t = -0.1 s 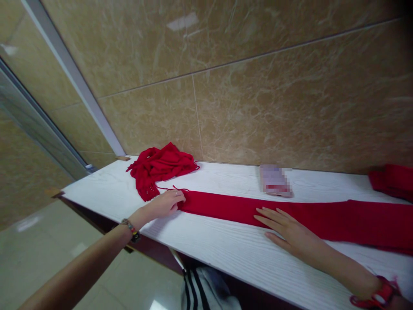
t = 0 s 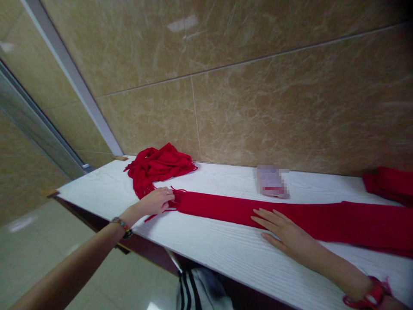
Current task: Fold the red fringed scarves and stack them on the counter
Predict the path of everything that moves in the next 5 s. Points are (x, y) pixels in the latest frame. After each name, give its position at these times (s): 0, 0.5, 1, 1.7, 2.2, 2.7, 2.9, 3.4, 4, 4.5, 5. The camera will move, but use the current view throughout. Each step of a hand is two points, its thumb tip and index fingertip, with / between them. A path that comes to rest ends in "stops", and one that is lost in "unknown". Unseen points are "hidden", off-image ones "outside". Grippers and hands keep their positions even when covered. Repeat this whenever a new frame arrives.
left hand: (169, 203)/(174, 204) (172, 212)/(179, 210) (182, 197)/(189, 189) (195, 206)/(200, 196) (238, 204)/(244, 194) (224, 215)/(230, 204) (221, 215)/(232, 210) (223, 205)/(225, 194) (200, 199)/(194, 186) (226, 199)/(229, 195) (237, 195)/(233, 195)
right hand: (261, 234)/(250, 219) (261, 234)/(250, 219) (261, 235)/(250, 219) (262, 234)/(250, 217) (257, 236)/(247, 216) (257, 235)/(249, 213) (258, 230)/(248, 214) (261, 227)/(250, 215) (239, 222)/(227, 214) (240, 220)/(233, 214) (250, 215)/(248, 216)

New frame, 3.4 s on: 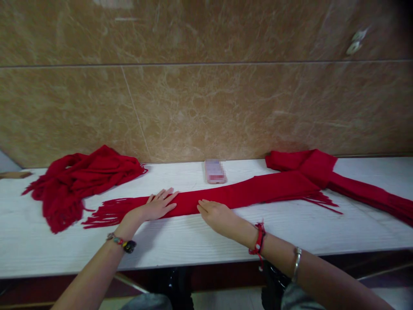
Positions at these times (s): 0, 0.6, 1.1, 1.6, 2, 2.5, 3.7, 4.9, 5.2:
red fringed scarf: (223, 196) (221, 197) (221, 196) (224, 196) (248, 180) (277, 181) (273, 189) (281, 181) (282, 181)
left hand: (175, 204)/(177, 193) (150, 205)/(143, 193) (177, 198)/(180, 194) (186, 192)/(182, 193) (239, 146)/(238, 146) (295, 162)/(290, 160) (280, 179)/(273, 173) (296, 165)/(296, 168) (304, 166)/(302, 160)
right hand: (206, 214)/(198, 207) (187, 216)/(176, 213) (188, 213)/(182, 211) (196, 206)/(195, 207) (252, 164)/(239, 153) (320, 177)/(305, 169) (282, 180)/(277, 172) (314, 185)/(304, 178) (316, 182)/(302, 172)

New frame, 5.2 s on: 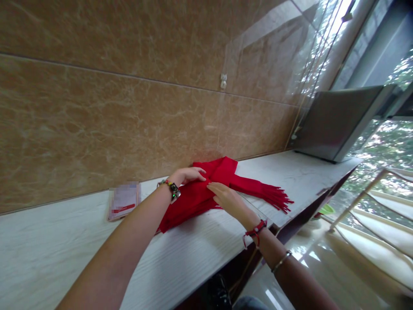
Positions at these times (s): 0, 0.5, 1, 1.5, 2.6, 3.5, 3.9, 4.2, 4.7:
red fringed scarf: (192, 200) (194, 201) (194, 202) (194, 204) (185, 203) (183, 209) (184, 205) (190, 205) (191, 203)
left hand: (206, 181)/(208, 175) (204, 181)/(209, 177) (206, 179)/(208, 174) (202, 183)/(205, 178) (169, 198)/(173, 190) (177, 226)/(176, 201) (180, 216)/(172, 191) (185, 224)/(186, 196) (182, 219)/(187, 198)
right hand: (215, 194)/(205, 187) (214, 199)/(207, 187) (216, 193)/(206, 187) (219, 199)/(203, 190) (193, 183)/(193, 184) (186, 199)/(181, 191) (190, 200)/(185, 185) (200, 220)/(194, 192) (207, 209)/(191, 196)

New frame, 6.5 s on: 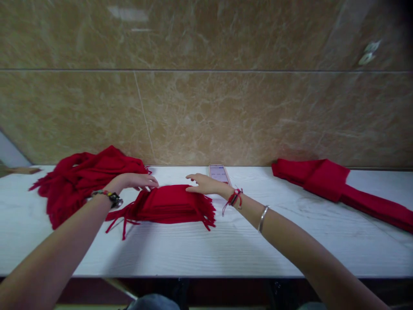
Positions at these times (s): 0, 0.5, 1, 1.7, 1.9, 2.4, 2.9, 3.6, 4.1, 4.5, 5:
red fringed scarf: (173, 204) (172, 205) (172, 204) (191, 204) (176, 204) (180, 205) (182, 204) (181, 203) (184, 201) (182, 203) (178, 204)
left hand: (160, 186)/(160, 188) (155, 192)/(160, 181) (156, 197)/(162, 188) unknown
right hand: (187, 190)/(186, 179) (183, 191)/(187, 192) (184, 190)/(183, 188) (254, 195)/(255, 198) (254, 198)/(251, 195) (281, 207)/(274, 208) (254, 203)/(250, 206) (261, 209)/(258, 214) (270, 220)/(264, 223) (315, 223)/(311, 228) (261, 216)/(252, 199)

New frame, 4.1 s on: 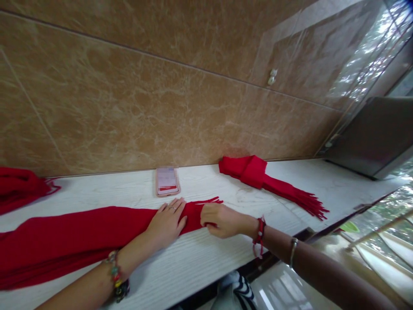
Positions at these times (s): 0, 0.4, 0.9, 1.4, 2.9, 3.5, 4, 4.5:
red fringed scarf: (106, 230) (106, 232) (99, 235) (93, 238) (111, 237) (90, 239) outside outside
left hand: (186, 218)/(186, 204) (186, 218)/(186, 205) (184, 218)/(183, 205) (183, 219)/(181, 204) outside outside unknown
right hand: (213, 224)/(208, 229) (247, 215)/(245, 220) (207, 220)/(199, 203) (193, 230)/(186, 210) (26, 302)/(24, 251) (31, 277)/(29, 236) outside (101, 274)/(95, 242)

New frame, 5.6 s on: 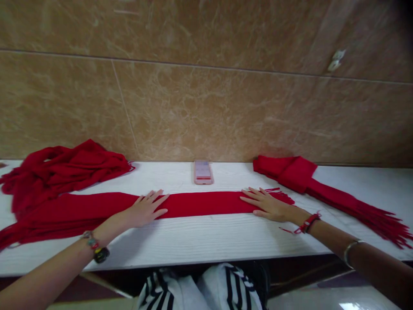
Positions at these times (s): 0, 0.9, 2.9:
red fringed scarf: (145, 208) (171, 204) (179, 208)
left hand: (164, 209)/(168, 195) (199, 205)/(201, 193) (27, 221)/(14, 231)
right hand: (252, 213)/(241, 199) (234, 204)/(228, 190) (97, 230)/(96, 211)

